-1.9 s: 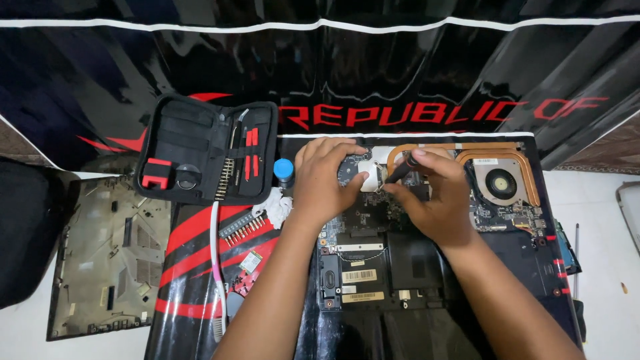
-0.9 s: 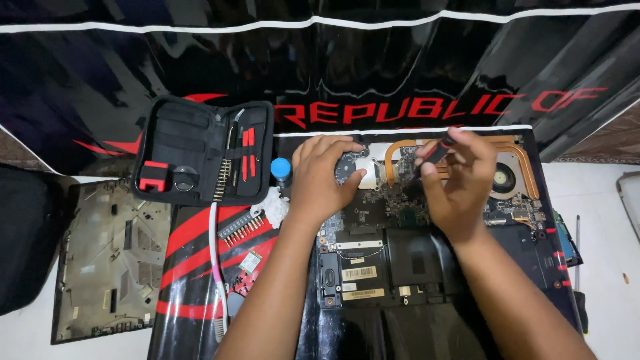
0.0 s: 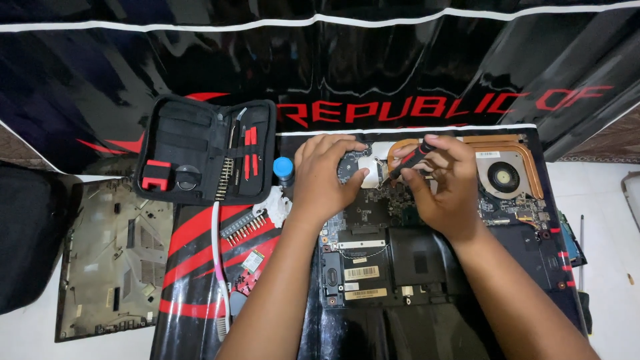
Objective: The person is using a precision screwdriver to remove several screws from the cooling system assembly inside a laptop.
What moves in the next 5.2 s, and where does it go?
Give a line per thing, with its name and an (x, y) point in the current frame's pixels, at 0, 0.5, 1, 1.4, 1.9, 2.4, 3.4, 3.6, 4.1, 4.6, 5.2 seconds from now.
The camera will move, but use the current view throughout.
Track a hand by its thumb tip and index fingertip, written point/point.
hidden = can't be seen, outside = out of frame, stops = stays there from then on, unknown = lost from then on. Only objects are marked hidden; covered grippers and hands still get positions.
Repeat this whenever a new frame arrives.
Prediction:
black and red precision screwdriver: (407, 163) (404, 174) (385, 175) (384, 176) (387, 177) (387, 176) (388, 174) (386, 171) (402, 165) (398, 161) (397, 169)
left hand: (364, 173)/(363, 148) (362, 174)/(361, 150) (361, 175)/(358, 150) (360, 174)/(358, 149) (360, 174)/(359, 150) (334, 164)/(348, 139) (337, 165)/(341, 142) (338, 165)/(340, 141) (341, 168)/(341, 142) stops
right hand: (404, 170)/(430, 136) (402, 174)/(414, 159) (389, 181)/(390, 156) (391, 177)/(397, 159) (400, 188)/(393, 162) (389, 187)/(389, 166) (394, 188)/(374, 153) (386, 172)/(375, 158) (398, 166)/(407, 141) (394, 167)/(410, 145) (381, 178)/(404, 159)

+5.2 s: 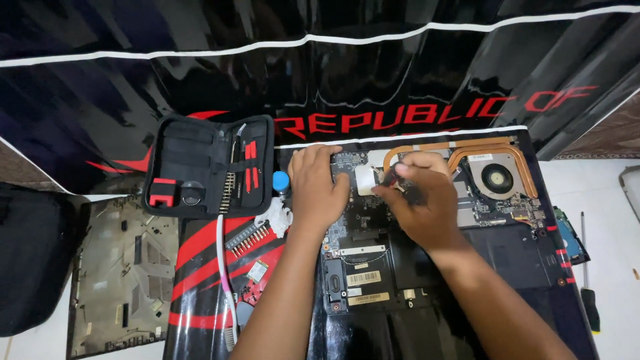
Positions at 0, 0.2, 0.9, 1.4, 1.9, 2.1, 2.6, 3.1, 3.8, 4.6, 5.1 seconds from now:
black and red precision screwdriver: (391, 177) (390, 171) (393, 167) (390, 171) (392, 175) (396, 167) (426, 159) (444, 164) (435, 165) (430, 175) (348, 242)
left hand: (341, 177)/(340, 152) (341, 177)/(339, 152) (342, 178)/(341, 150) (348, 175)/(341, 171) (347, 177)/(342, 175) (347, 177)/(343, 175) (348, 178)/(341, 176) (357, 181)/(341, 174) (364, 183)/(341, 174) (361, 185)/(335, 176) (312, 268)/(288, 271)
right hand: (376, 186)/(397, 168) (386, 179)/(395, 160) (389, 179)/(406, 148) (381, 183)/(400, 151) (381, 184)/(404, 159) (396, 174)/(410, 150) (426, 169)/(456, 139) (440, 171)/(476, 145) (431, 173)/(461, 149) (409, 186)/(437, 171) (342, 252)/(347, 231)

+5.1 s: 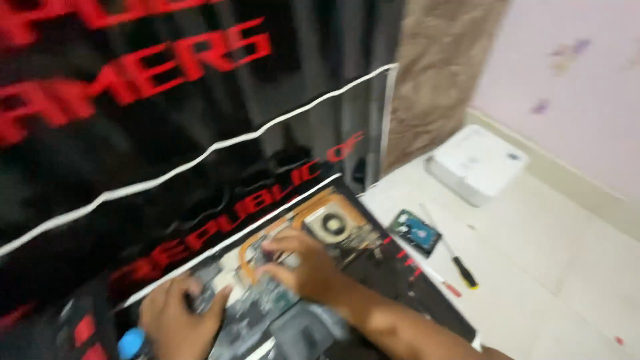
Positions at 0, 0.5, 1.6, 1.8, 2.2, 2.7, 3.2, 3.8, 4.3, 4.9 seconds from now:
black and red precision screwdriver: (268, 255) (296, 215) (346, 176) (358, 173) (361, 179) (362, 172) (358, 175) (363, 174) (359, 179) (364, 171)
left hand: (230, 287)/(201, 294) (262, 240)/(233, 221) (288, 184)/(269, 152) (290, 182)/(275, 151) (292, 184)/(278, 154) (292, 182)/(279, 153) (284, 177)/(280, 154) stops
right hand: (262, 268)/(267, 244) (287, 227)/(290, 212) (334, 183)/(355, 159) (349, 181)/(369, 162) (352, 185)/(376, 167) (354, 182)/(374, 164) (352, 183)/(372, 167) (357, 181)/(374, 171) (345, 185)/(368, 173) (358, 176)/(374, 165)

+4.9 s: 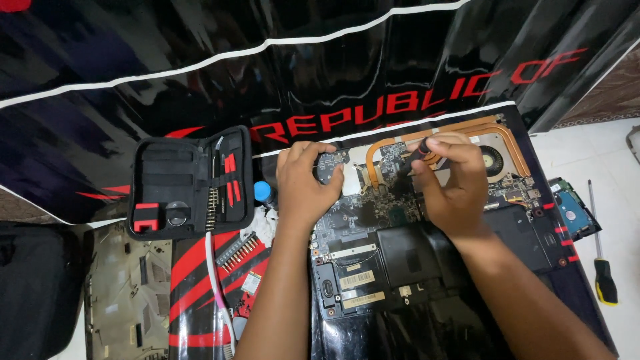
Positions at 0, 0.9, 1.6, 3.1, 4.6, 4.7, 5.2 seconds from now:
black and red precision screwdriver: (417, 156) (408, 158) (415, 166) (422, 161) (399, 162) (397, 171) (398, 175)
right hand: (411, 162)/(427, 149) (397, 168)/(409, 150) (405, 173)/(428, 156) (411, 168)/(439, 149) (401, 170)/(423, 162) (423, 167)/(400, 154) (392, 186)/(410, 160)

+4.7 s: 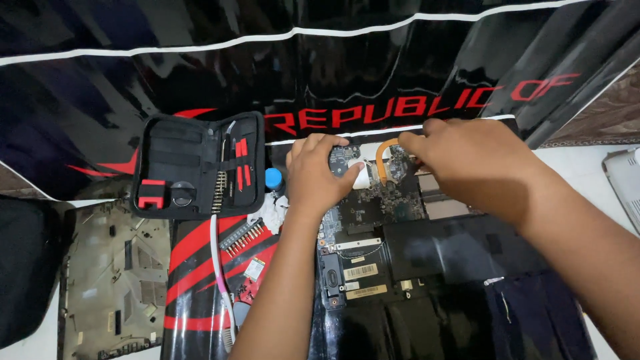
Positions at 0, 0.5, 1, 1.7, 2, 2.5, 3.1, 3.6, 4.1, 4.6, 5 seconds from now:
black and red precision screwdriver: (414, 166) (413, 170) (413, 168) (412, 165) (411, 164) (411, 157) (424, 157) (419, 162) (419, 163) (426, 157) (425, 159)
left hand: (359, 164)/(347, 144) (360, 165)/(346, 144) (360, 165)/(347, 144) (359, 165)/(346, 145) (359, 165)/(346, 143) (360, 164)/(347, 143) (360, 163)/(348, 143) (360, 163)/(345, 143) (355, 158)/(345, 140) (356, 160)/(326, 124) (354, 159)/(320, 149)
right hand: (441, 163)/(418, 150) (408, 180)/(426, 157) (409, 168)/(418, 155) (408, 173)/(439, 162) (402, 174)/(422, 155) (403, 158)/(418, 151) (427, 161)/(407, 146) (418, 174)/(408, 145) (411, 179)/(412, 140) (409, 165)/(428, 147) (406, 168)/(419, 140)

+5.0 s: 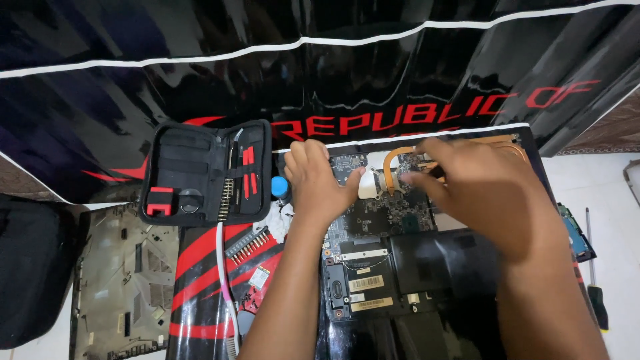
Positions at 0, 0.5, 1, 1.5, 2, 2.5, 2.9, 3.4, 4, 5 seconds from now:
left hand: (361, 170)/(326, 159) (338, 151)/(336, 148) (354, 172)/(343, 153) stops
right hand: (413, 181)/(427, 152) (419, 172)/(434, 157) (425, 175)/(422, 163) (436, 176)/(421, 165) (428, 181)/(422, 156) (415, 179)/(433, 165) (416, 178)/(435, 163) (426, 173)/(433, 166) (427, 189)/(418, 158) (423, 176)/(437, 165)

